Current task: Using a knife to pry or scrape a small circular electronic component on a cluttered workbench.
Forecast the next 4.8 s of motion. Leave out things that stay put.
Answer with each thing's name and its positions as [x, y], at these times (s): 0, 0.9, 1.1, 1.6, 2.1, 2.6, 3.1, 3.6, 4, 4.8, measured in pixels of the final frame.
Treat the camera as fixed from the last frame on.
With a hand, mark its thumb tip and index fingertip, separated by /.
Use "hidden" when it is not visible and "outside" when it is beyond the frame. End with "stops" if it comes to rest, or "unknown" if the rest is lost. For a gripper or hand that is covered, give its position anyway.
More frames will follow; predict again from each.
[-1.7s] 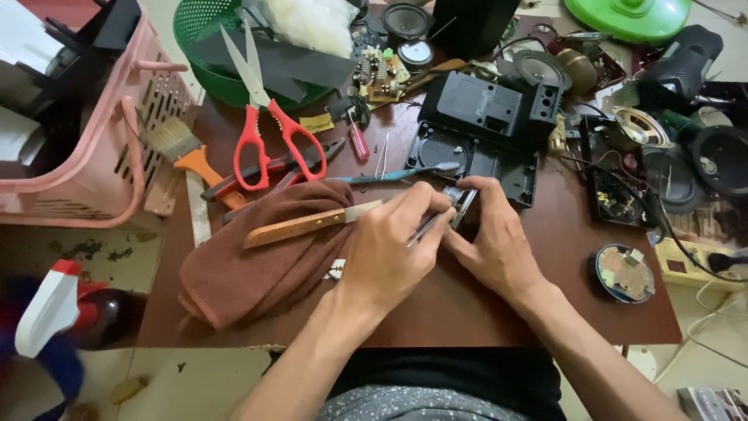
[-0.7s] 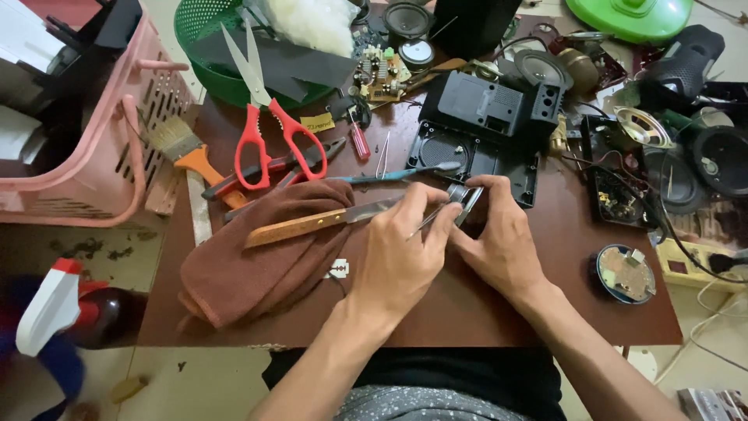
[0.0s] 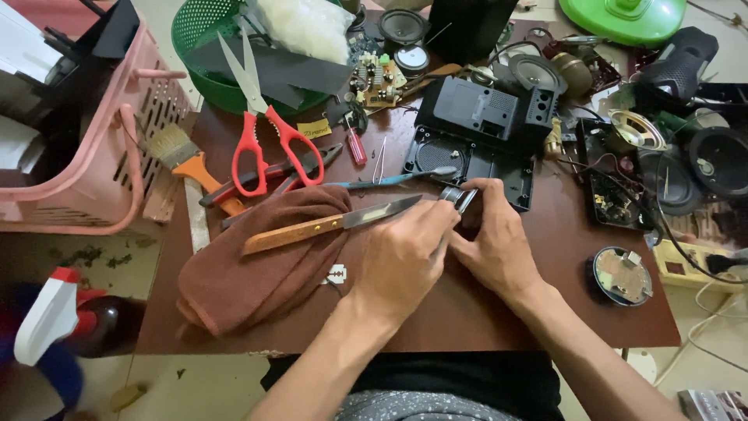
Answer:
flat steel tweezers: [442, 237] [438, 227] [441, 221] [434, 233] [449, 251] [448, 251] [426, 206] [435, 236] [440, 229] [435, 243]
left hand: [453, 220]/[454, 222] [460, 207]/[451, 213] [458, 207]/[451, 213] [456, 212]/[449, 218] [460, 220]/[460, 221] [457, 217]/[459, 221] [447, 191]/[440, 198] [451, 210]/[447, 215] [450, 205]/[447, 211] [451, 211]/[450, 220]

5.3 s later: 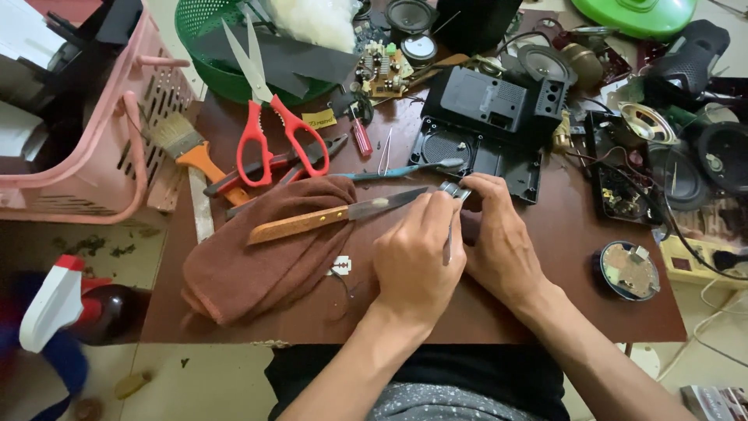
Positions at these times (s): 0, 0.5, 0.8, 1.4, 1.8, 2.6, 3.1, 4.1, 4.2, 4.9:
flat steel tweezers: [449, 236] [429, 233] [427, 236] [431, 229] [418, 227] [434, 231] [363, 138] [376, 147] stops
wooden-handled knife: [338, 213] [338, 213] [338, 213] [338, 213] [338, 213] [338, 213] [338, 213] [352, 205] [358, 211] [421, 266]
left hand: [456, 203]/[455, 210] [456, 204]/[450, 212] [455, 205]/[446, 210] [448, 204]/[446, 211] [440, 198]/[439, 202] [412, 221]/[437, 181] [377, 166]/[357, 149] [411, 206]/[399, 167] [406, 184]/[404, 182] [451, 226]/[456, 215]
right hand: [452, 223]/[465, 179] [447, 228]/[463, 178] [442, 230]/[462, 179] [440, 235]/[461, 178] [442, 236]/[461, 178] [437, 231]/[462, 174] [436, 229]/[471, 169] [436, 224]/[470, 175] [437, 221]/[473, 175] [448, 228]/[466, 179]

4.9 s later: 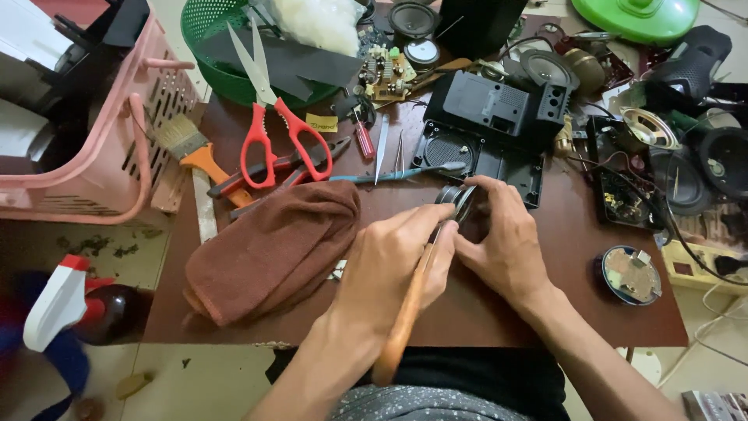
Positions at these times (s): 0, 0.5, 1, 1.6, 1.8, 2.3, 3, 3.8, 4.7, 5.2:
wooden-handled knife: [423, 263] [437, 272] [452, 291] [435, 274] [434, 278] [434, 266] [436, 261] [424, 250] [359, 210] [433, 265]
left hand: [453, 225]/[459, 214] [454, 236]/[455, 234] [451, 252]/[452, 217] [447, 231]/[459, 220] [448, 231]/[453, 224] [453, 224]/[458, 217] [451, 221]/[453, 215] [446, 210]/[447, 206] [441, 194]/[445, 189] [452, 212]/[457, 206]

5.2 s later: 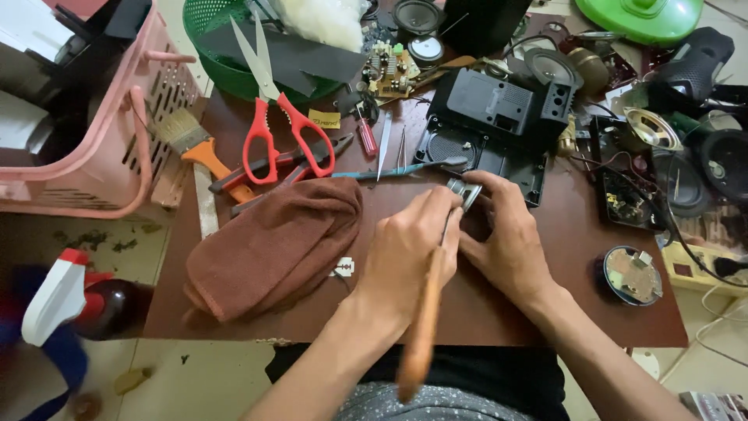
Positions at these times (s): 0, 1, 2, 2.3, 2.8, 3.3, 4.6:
wooden-handled knife: [436, 263] [380, 232] [439, 268] [458, 277] [426, 249] [430, 251] [356, 183]
left hand: [456, 210]/[460, 204] [448, 189]/[451, 194] [462, 216]/[458, 214] [455, 227]/[462, 218] [465, 195]/[462, 196] [451, 208]/[451, 205] [440, 200]/[440, 190]

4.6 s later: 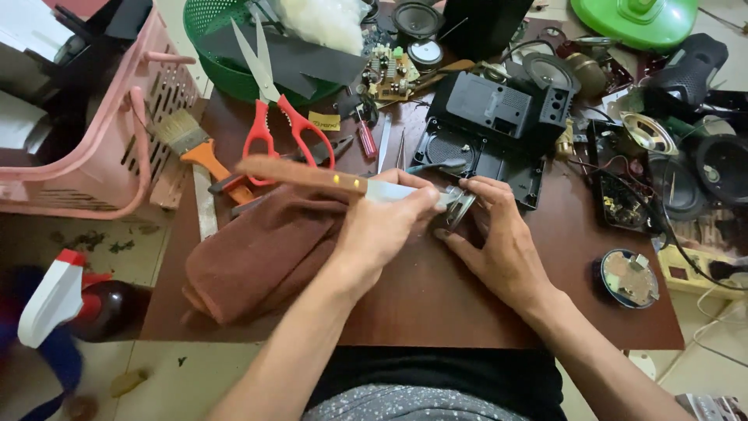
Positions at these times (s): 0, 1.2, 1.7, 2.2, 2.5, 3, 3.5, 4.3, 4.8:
wooden-handled knife: [356, 185] [442, 288] [415, 251] [457, 292] [403, 235] [476, 284] [439, 283] [454, 257] [398, 239]
left hand: [441, 202]/[440, 192] [449, 227]/[461, 218] [451, 210]/[451, 206] [446, 224]/[455, 222] [448, 212]/[446, 208] [446, 220]/[460, 226] [450, 216]/[448, 217] [449, 213]/[450, 207] [446, 208]/[442, 204]
right hand: [442, 235]/[470, 185] [445, 236]/[466, 180] [448, 241]/[468, 183] [454, 234]/[466, 181] [449, 240]/[470, 182] [463, 227]/[466, 179] [455, 226]/[469, 179] [455, 226]/[463, 181] [450, 235]/[471, 180]

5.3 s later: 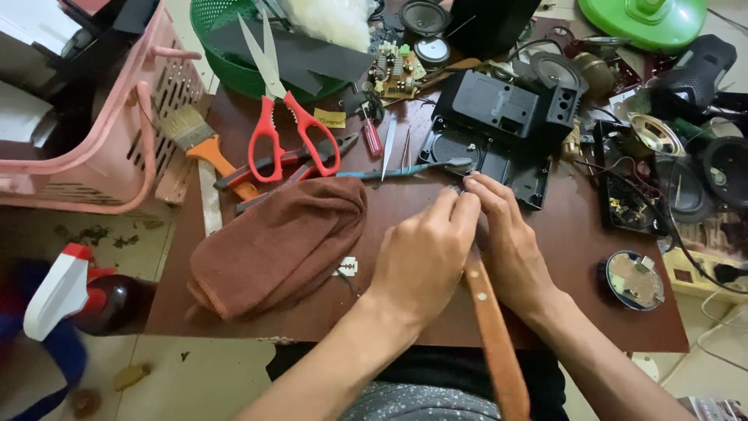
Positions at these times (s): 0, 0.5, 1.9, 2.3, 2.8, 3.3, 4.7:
small round speaker driver: [459, 193] [458, 204] [470, 211] [473, 204] [470, 209] [484, 208] [488, 206]
wooden-handled knife: [478, 281] [388, 235] [454, 289] [482, 279] [437, 273] [487, 272] [491, 257]
left hand: [453, 221]/[467, 214] [444, 205]/[442, 205] [464, 232]/[468, 227] [462, 239]/[475, 226] [468, 222]/[464, 222] [460, 239]/[470, 225] [482, 213]/[482, 215]
right hand: [467, 220]/[469, 179] [452, 236]/[469, 177] [458, 242]/[479, 196] [457, 245]/[476, 207] [454, 241]/[483, 198] [464, 238]/[483, 204] [466, 231]/[485, 201]

